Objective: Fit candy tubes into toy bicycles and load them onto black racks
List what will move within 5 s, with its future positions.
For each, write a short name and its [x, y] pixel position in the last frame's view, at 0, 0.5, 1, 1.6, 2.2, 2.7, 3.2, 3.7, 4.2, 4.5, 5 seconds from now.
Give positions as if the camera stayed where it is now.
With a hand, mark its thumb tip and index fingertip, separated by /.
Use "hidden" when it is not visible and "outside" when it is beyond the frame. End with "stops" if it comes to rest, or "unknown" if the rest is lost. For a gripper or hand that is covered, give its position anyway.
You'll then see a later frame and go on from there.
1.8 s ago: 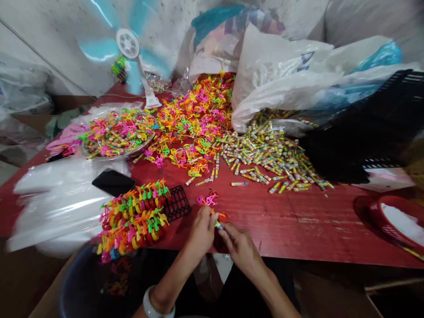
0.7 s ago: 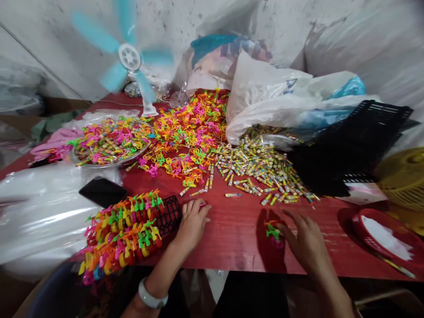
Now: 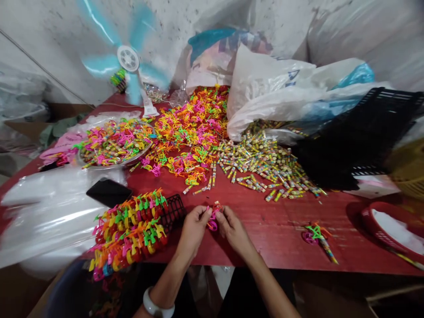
pink toy bicycle: [213, 217] [209, 221] [209, 219] [273, 221] [290, 218] stops
candy tube: [218, 208] [217, 223] [217, 222] [257, 219] [302, 215] stops
green toy bicycle with yellow wheel: hidden hidden hidden hidden hidden hidden hidden [213, 196] [213, 206] [214, 211] [212, 214]
candy tube: hidden hidden hidden hidden [215, 209] [224, 206] [220, 198] [226, 195] [225, 203] [223, 214] [218, 219]
left hand: [214, 209]/[213, 214] [207, 212]/[205, 222] [204, 217]/[207, 224] [206, 198]/[208, 190] [199, 202]/[203, 194] [200, 198]/[205, 196] [201, 199]/[205, 193] [209, 200]/[212, 193] [210, 205]/[209, 205] [213, 209]/[210, 205] [212, 212]/[210, 218]
right hand: [217, 213]/[214, 215] [219, 226]/[214, 225] [220, 225]/[215, 219] [269, 207]/[262, 197] [222, 210]/[218, 207] [225, 209]/[222, 204] [218, 197]/[212, 195] [220, 196]/[218, 196] [219, 206]/[218, 207] [215, 216]/[214, 218] [217, 222]/[211, 215]

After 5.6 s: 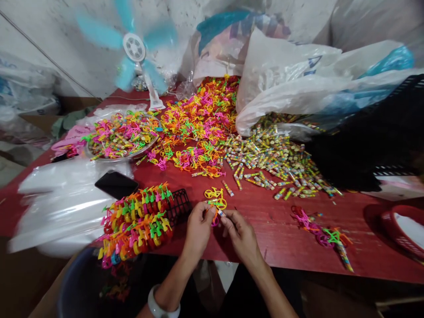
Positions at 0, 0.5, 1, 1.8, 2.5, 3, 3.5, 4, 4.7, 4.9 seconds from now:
green toy bicycle with yellow wheel: [218, 209] [224, 210] [219, 208] [220, 204] [219, 209] [222, 213] [289, 206] [287, 202] stops
candy tube: [223, 216] [224, 215] [223, 214] [225, 220] [222, 219] [220, 223] [257, 218] [296, 214] stops
yellow toy bicycle: [213, 193] [213, 193] [213, 193] [213, 193] [213, 193] [213, 193] [213, 193] [213, 189] [219, 199] [218, 202]
candy tube: [228, 188] [228, 188] [228, 188] [228, 188] [228, 188] [228, 188] [228, 188] [236, 195] [226, 207] [225, 208]
left hand: [216, 208]/[214, 216] [216, 212]/[216, 221] [214, 212]/[214, 219] [215, 206]/[214, 214] [213, 211]/[212, 217] [214, 214]/[214, 219] [209, 199]/[211, 190] [212, 192]/[213, 192] [215, 201]/[217, 206] [213, 203]/[216, 208]
right hand: [223, 218]/[219, 219] [225, 216]/[222, 218] [223, 217]/[220, 219] [225, 225]/[220, 221] [221, 224]/[214, 214] [221, 230]/[212, 218] [281, 211]/[299, 199] [238, 196]/[233, 193] [228, 210]/[222, 207] [228, 210]/[221, 210]

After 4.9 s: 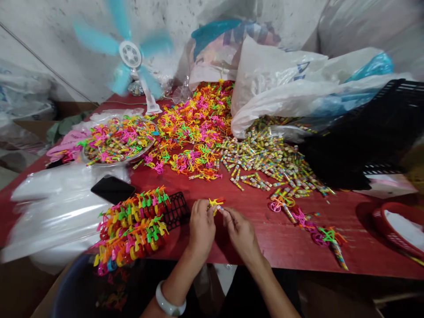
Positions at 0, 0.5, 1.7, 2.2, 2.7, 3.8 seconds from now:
yellow toy bicycle: [215, 204] [214, 205] [287, 204] stops
green toy bicycle with orange wheels: hidden hidden [211, 187] [215, 198] [217, 212] [217, 214]
candy tube: hidden hidden [227, 210] [239, 195] [233, 203] [223, 219]
left hand: [210, 205]/[213, 210] [209, 205]/[211, 213] [205, 195]/[209, 187] [212, 206]/[210, 193] [221, 212]/[220, 217] [214, 215]/[212, 222]
right hand: [224, 212]/[217, 212] [221, 210]/[214, 211] [231, 211]/[229, 211] [229, 191]/[227, 195] [227, 203]/[225, 202] [223, 220]/[221, 222]

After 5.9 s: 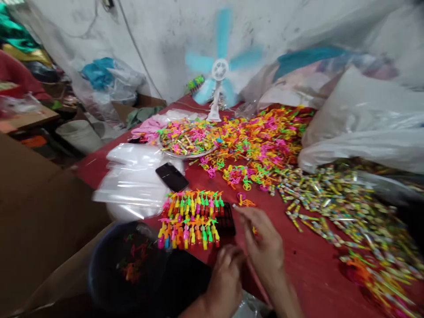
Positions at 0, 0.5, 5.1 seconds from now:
left hand: [239, 265]/[252, 255] [234, 235]/[241, 228] [269, 249]/[267, 251]
right hand: [240, 223]/[231, 211] [259, 223]/[255, 214] unknown

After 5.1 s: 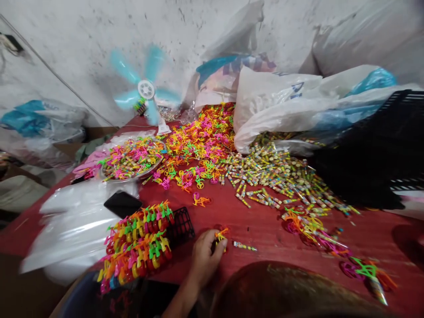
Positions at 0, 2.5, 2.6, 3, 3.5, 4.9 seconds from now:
yellow toy bicycle with orange handlebars: [221, 236] hidden hidden hidden [218, 240] [220, 246]
candy tube: [244, 246] [244, 246] [244, 246] [244, 246] [244, 246] [231, 252]
glass cup of dark tea: hidden outside outside outside hidden [14, 230]

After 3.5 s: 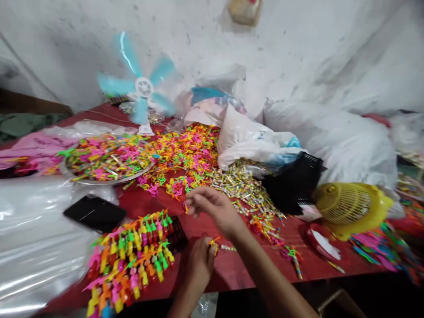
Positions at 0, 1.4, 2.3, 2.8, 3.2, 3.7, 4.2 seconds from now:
yellow toy bicycle with orange handlebars: [215, 245] [226, 248] [228, 252] [229, 254] [234, 245] [234, 245] [239, 242]
candy tube: [228, 248] [223, 255] [226, 261] [228, 262] [236, 252] [239, 257] [248, 250]
left hand: [213, 244]/[213, 239] [218, 252]/[216, 258] [212, 260]/[215, 262] [214, 264]/[217, 264] [227, 246]/[224, 252] [227, 245]/[221, 255] [226, 246]/[226, 252]
right hand: [198, 196]/[190, 198] [227, 254]/[222, 252] [233, 269]/[225, 264] [236, 273]/[226, 267] [235, 256]/[231, 250] [233, 259]/[230, 257] [245, 252]/[240, 250]

